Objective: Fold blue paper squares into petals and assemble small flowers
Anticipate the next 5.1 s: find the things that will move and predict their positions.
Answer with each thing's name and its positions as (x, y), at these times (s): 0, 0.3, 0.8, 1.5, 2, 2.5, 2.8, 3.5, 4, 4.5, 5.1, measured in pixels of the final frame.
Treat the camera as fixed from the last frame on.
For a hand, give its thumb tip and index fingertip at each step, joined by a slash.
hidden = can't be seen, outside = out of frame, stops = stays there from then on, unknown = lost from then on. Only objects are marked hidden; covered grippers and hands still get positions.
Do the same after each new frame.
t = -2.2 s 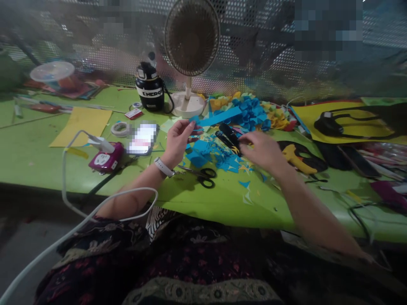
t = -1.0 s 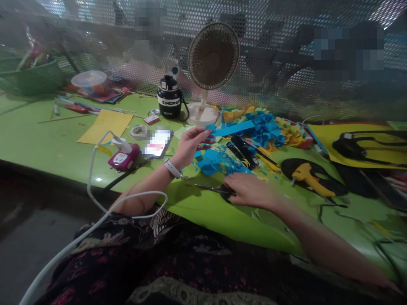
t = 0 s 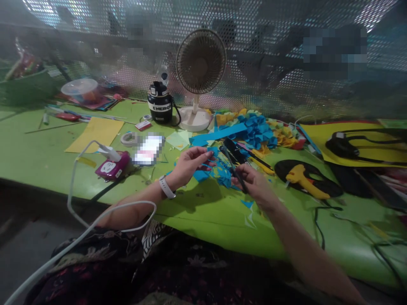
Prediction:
black-handled scissors: (236, 171) (229, 176) (229, 176) (229, 177) (230, 178) (231, 178) (231, 178) (235, 174) (230, 192) (219, 197) (219, 198)
small folded blue paper piece: (212, 152) (214, 154) (215, 155) (215, 155) (216, 157) (215, 157) (215, 156) (212, 155) (203, 148) (206, 155) (211, 163)
left hand: (214, 153)/(208, 154) (216, 155)/(209, 156) (218, 158)/(211, 159) (217, 157)/(211, 159) (219, 161)/(213, 163) (217, 160)/(212, 161) (216, 160)/(212, 161) (212, 151)/(209, 156) (202, 145)/(201, 149) (207, 153)/(204, 159) (211, 157)/(207, 168)
right hand: (225, 180)/(234, 176) (220, 181)/(226, 180) (219, 181)/(228, 183) (220, 182)/(231, 185) (221, 184)/(232, 184) (221, 183)/(233, 185) (221, 183)/(233, 186) (226, 176)/(235, 179) (229, 198)/(230, 193) (227, 204)/(225, 195) (216, 173)/(207, 170)

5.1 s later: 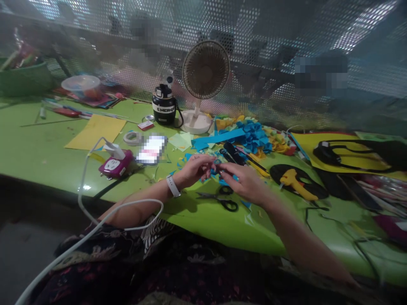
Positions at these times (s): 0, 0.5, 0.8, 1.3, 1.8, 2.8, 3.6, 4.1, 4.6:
left hand: (217, 157)/(212, 168) (218, 159)/(214, 166) (222, 164)/(218, 164) (224, 165)/(216, 169) (191, 159)/(186, 151) (222, 166)/(217, 160) (221, 159)/(214, 161) (222, 162)/(214, 165) (221, 164)/(215, 166)
right hand: (220, 173)/(211, 170) (219, 174)/(214, 173) (223, 171)/(223, 173) (224, 165)/(225, 166) (221, 164)/(224, 164) (223, 164)/(224, 156) (222, 164)/(225, 172) stops

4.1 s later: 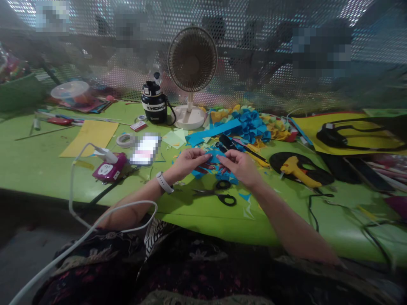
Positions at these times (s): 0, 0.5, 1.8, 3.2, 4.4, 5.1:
black-handled scissors: (218, 192) (218, 192) (218, 192) (217, 195) (231, 193) (206, 154)
small folded blue paper piece: (214, 157) (214, 156) (212, 156) (193, 140) (190, 139) (199, 147)
left hand: (214, 156)/(208, 160) (214, 159)/(209, 161) (213, 158)/(205, 160) (191, 139)/(187, 143) (185, 136)/(182, 141) (197, 147)/(193, 151)
right hand: (215, 157)/(221, 164) (215, 157)/(221, 164) (212, 157)/(218, 162) (226, 198)/(220, 197) (241, 199)/(227, 184) (210, 152)/(207, 149)

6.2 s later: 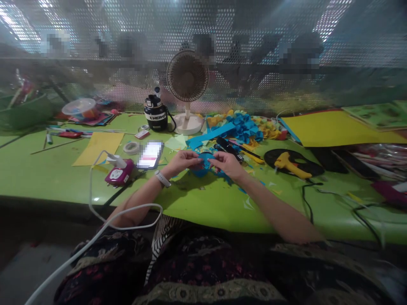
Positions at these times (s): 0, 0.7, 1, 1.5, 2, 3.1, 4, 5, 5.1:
black stapler: (228, 147) (228, 147) (228, 147) (226, 148) (228, 142) (220, 184) (216, 185) stops
small folded blue paper piece: (205, 158) (206, 157) (203, 152) (202, 153) (199, 147) (206, 188) stops
left hand: (204, 161)/(200, 160) (203, 161)/(199, 158) (198, 152)/(192, 151) (198, 154)/(192, 153) (196, 150)/(191, 149) (204, 189)/(201, 188) (205, 189)/(203, 182) stops
right hand: (206, 160)/(212, 163) (207, 161)/(212, 163) (229, 147)/(238, 119) (227, 150)/(225, 140) (229, 144)/(229, 139) (219, 188)/(218, 177) (194, 169)/(197, 168) (195, 168)/(195, 164) (195, 169)/(196, 164)

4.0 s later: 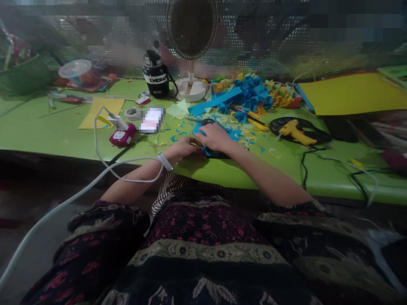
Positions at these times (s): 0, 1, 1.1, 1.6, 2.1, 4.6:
left hand: (205, 152)/(203, 146) (205, 152)/(202, 147) (204, 152)/(202, 147) (204, 151)/(201, 147) (204, 151)/(202, 147) (226, 134)/(226, 140)

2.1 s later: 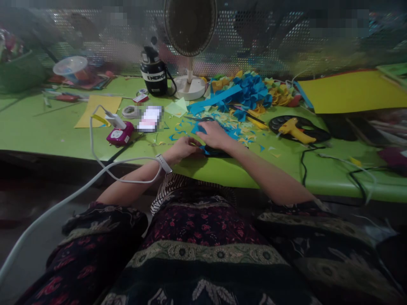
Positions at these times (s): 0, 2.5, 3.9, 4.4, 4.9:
black stapler: (215, 150) (213, 152) (214, 152) (219, 149) (222, 144)
left hand: (203, 150)/(201, 146) (226, 133)/(225, 139) (233, 136)/(229, 141) (198, 142)/(200, 142) (205, 150)/(205, 144)

